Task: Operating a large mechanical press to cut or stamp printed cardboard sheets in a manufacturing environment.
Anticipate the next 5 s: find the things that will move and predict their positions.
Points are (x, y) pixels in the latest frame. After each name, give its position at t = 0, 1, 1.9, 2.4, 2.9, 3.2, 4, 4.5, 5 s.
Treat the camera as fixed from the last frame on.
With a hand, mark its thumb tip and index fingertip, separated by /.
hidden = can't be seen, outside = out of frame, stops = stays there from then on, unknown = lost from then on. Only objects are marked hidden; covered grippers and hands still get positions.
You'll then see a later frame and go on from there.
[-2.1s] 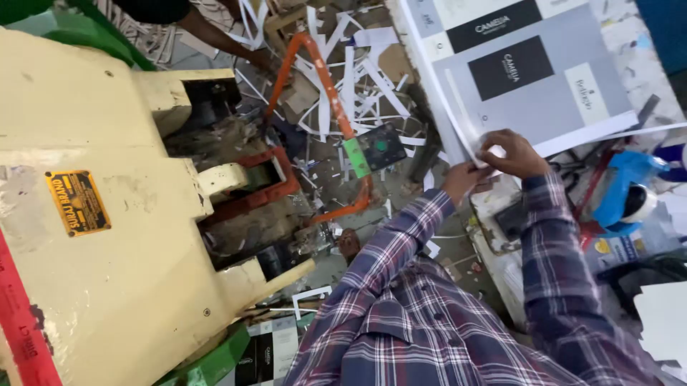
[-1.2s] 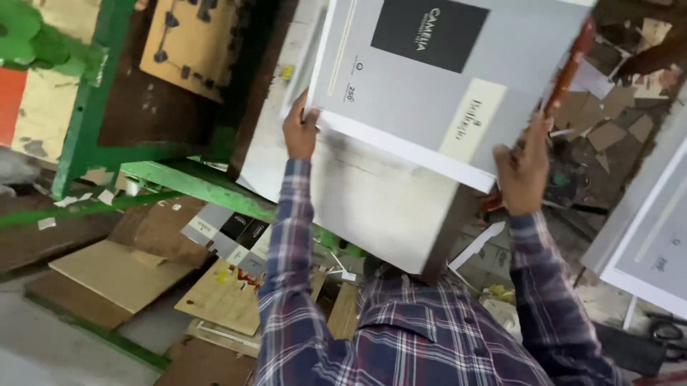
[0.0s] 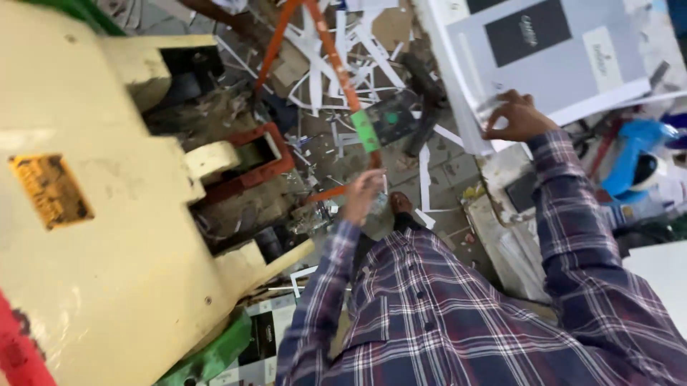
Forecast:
printed cardboard sheet: (537, 48) (281, 145) hidden hidden hidden (94, 241) hidden hidden hidden
printed cardboard sheet: hidden (425, 118) (425, 118) (562, 82) (537, 63) (383, 153) (132, 174) hidden hidden
left hand: (378, 178)/(382, 172) (238, 239)/(220, 218) outside (370, 190)/(377, 182) (448, 147)/(447, 145) (335, 216)/(330, 193) (159, 263)/(127, 255) (245, 280)/(253, 264) (480, 165)/(485, 164)
right hand: (485, 140)/(489, 130) (439, 179)/(447, 142) (448, 134)/(464, 105) (496, 144)/(502, 135) (527, 159)/(539, 147) (489, 185)/(501, 153) (236, 189)/(209, 166) (480, 154)/(495, 133) (487, 144)/(499, 131)

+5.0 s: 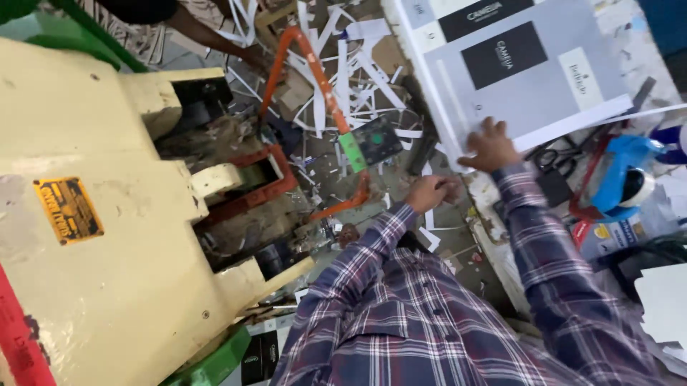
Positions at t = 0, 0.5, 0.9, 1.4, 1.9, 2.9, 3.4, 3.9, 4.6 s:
printed cardboard sheet: (510, 59) (466, 76) (281, 130) (167, 187) hidden hidden hidden hidden hidden
printed cardboard sheet: hidden hidden (407, 160) (407, 160) (407, 160) (383, 126) (163, 203) (43, 273) hidden
printed cardboard sheet: hidden hidden hidden hidden hidden (481, 73) (481, 73) (481, 73) (497, 49)
left hand: (453, 184)/(460, 182) (440, 167)/(439, 157) (178, 285)/(165, 267) (166, 301)/(137, 297) (256, 275)/(261, 261) (319, 230)/(311, 208) (162, 279)/(134, 276) outside/(102, 375) (427, 186)/(431, 177)
right hand: (460, 163)/(471, 151) (497, 135)/(511, 121) (354, 176)/(345, 140) (191, 204)/(159, 193) (466, 176)/(483, 157) (469, 203)/(484, 171) (266, 195)/(255, 163) (359, 158)/(354, 142) (478, 154)/(481, 145)

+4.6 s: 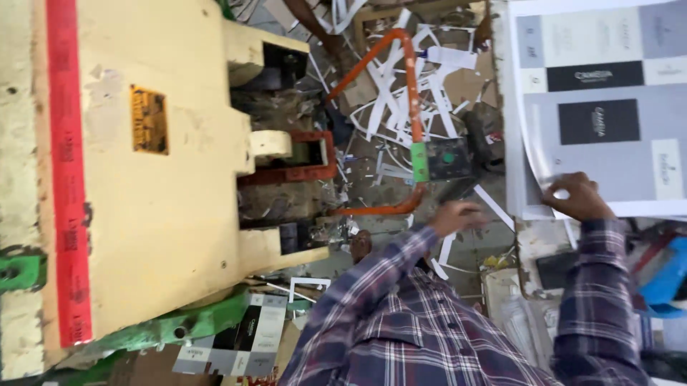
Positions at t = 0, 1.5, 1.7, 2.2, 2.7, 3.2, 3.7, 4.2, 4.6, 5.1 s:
printed cardboard sheet: (599, 107) (239, 133) (189, 157) (189, 157) (189, 157) (189, 157) hidden hidden hidden hidden
printed cardboard sheet: hidden (473, 199) (473, 199) (624, 138) (674, 119) (419, 155) (232, 137) hidden hidden hidden
printed cardboard sheet: hidden hidden hidden hidden hidden (570, 155) (570, 155) (570, 155) (618, 109) (650, 119)
left hand: (477, 216)/(484, 209) (205, 221)/(180, 207) (136, 272)/(139, 258) (376, 213)/(380, 206) (560, 198)/(558, 201) (333, 236)/(326, 212) (218, 202)/(204, 186) (150, 334)/(147, 325) (376, 206)/(378, 196) (564, 217)/(565, 219)
right hand: (540, 203)/(546, 196) (320, 166)/(310, 148) (447, 158)/(446, 150) (545, 211)/(558, 198) (600, 201)/(610, 189) (503, 225)/(527, 193) (335, 168)/(338, 132) (494, 175)/(516, 157) (544, 213)/(557, 202) (585, 212)/(593, 203)

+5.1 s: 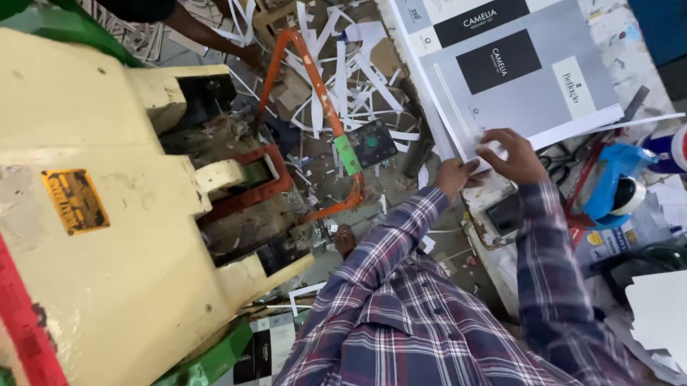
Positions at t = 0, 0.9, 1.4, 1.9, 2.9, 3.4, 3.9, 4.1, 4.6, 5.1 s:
printed cardboard sheet: (505, 59) (189, 164) (153, 190) (153, 190) (153, 190) hidden hidden hidden hidden hidden
printed cardboard sheet: hidden (417, 149) (417, 149) (515, 103) (326, 137) (150, 194) hidden hidden hidden hidden
printed cardboard sheet: hidden hidden hidden hidden (498, 94) (498, 94) (498, 94) (498, 94) (503, 56) (415, 106)
left hand: (473, 167)/(477, 168) (176, 252)/(159, 241) outside/(48, 375) (317, 211)/(322, 204) (239, 253)/(237, 233) (165, 269)/(142, 259) outside (247, 281)/(253, 265) (470, 184)/(471, 175) (325, 211)/(319, 192)
right hand: (479, 158)/(484, 148) (272, 182)/(263, 145) (347, 151)/(340, 135) (462, 166)/(470, 154) (431, 193)/(443, 156) (241, 198)/(227, 167) (437, 157)/(449, 133) (466, 174)/(481, 155) (475, 163)/(479, 154) (478, 206)/(493, 176)

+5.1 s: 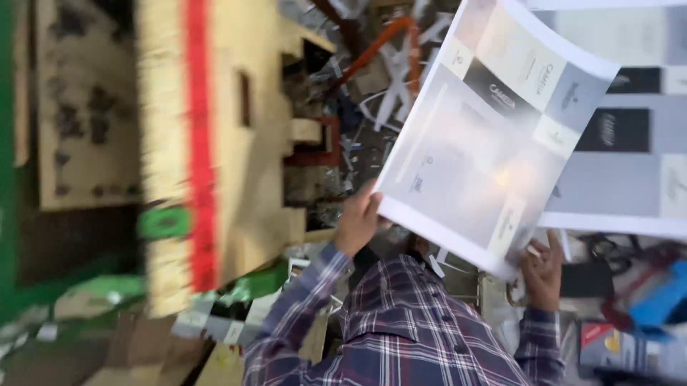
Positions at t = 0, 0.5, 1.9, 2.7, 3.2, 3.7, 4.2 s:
printed cardboard sheet: (499, 134) (298, 100) hidden (188, 146) hidden hidden hidden
printed cardboard sheet: (628, 129) (628, 129) (629, 123) (326, 108) (245, 138) hidden hidden
printed cardboard sheet: hidden hidden hidden (582, 170) (582, 170) (582, 170) (650, 174)
left hand: (380, 196)/(380, 177) (220, 183)/(204, 166) (544, 222)/(550, 222) (236, 188)/(234, 173) (204, 206)/(190, 197) (266, 259)/(265, 247) (538, 229)/(544, 226)
right hand: (523, 253)/(550, 230) (361, 142)/(368, 113) (548, 212)/(552, 205) (431, 182)/(451, 138) (341, 163)/(335, 146) (535, 214)/(559, 201) (562, 218)/(570, 210)

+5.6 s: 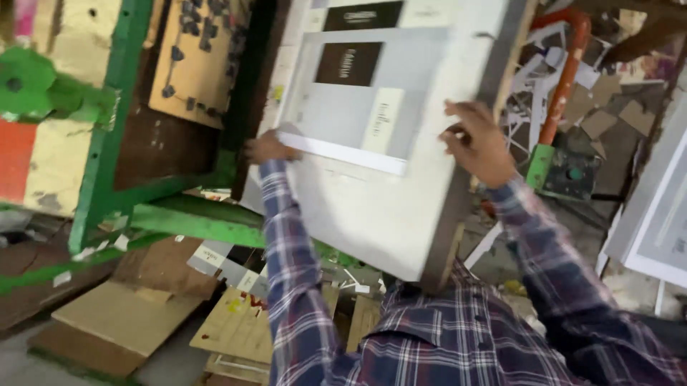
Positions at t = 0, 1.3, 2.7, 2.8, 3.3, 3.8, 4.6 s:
printed cardboard sheet: (662, 220) outside hidden hidden hidden hidden hidden
printed cardboard sheet: hidden hidden (682, 190) (682, 190) outside (680, 181) (365, 76)
left hand: (274, 133)/(270, 128) (607, 263)/(607, 266) (290, 262)/(294, 248) (327, 296)/(333, 280) (553, 237)/(553, 232) (552, 212)/(550, 198) (264, 144)/(263, 126)
right hand: (449, 139)/(454, 110) outside (590, 204)/(625, 195) (588, 233)/(621, 223) (595, 240)/(606, 238) (653, 304)/(680, 297) (436, 128)/(450, 92)

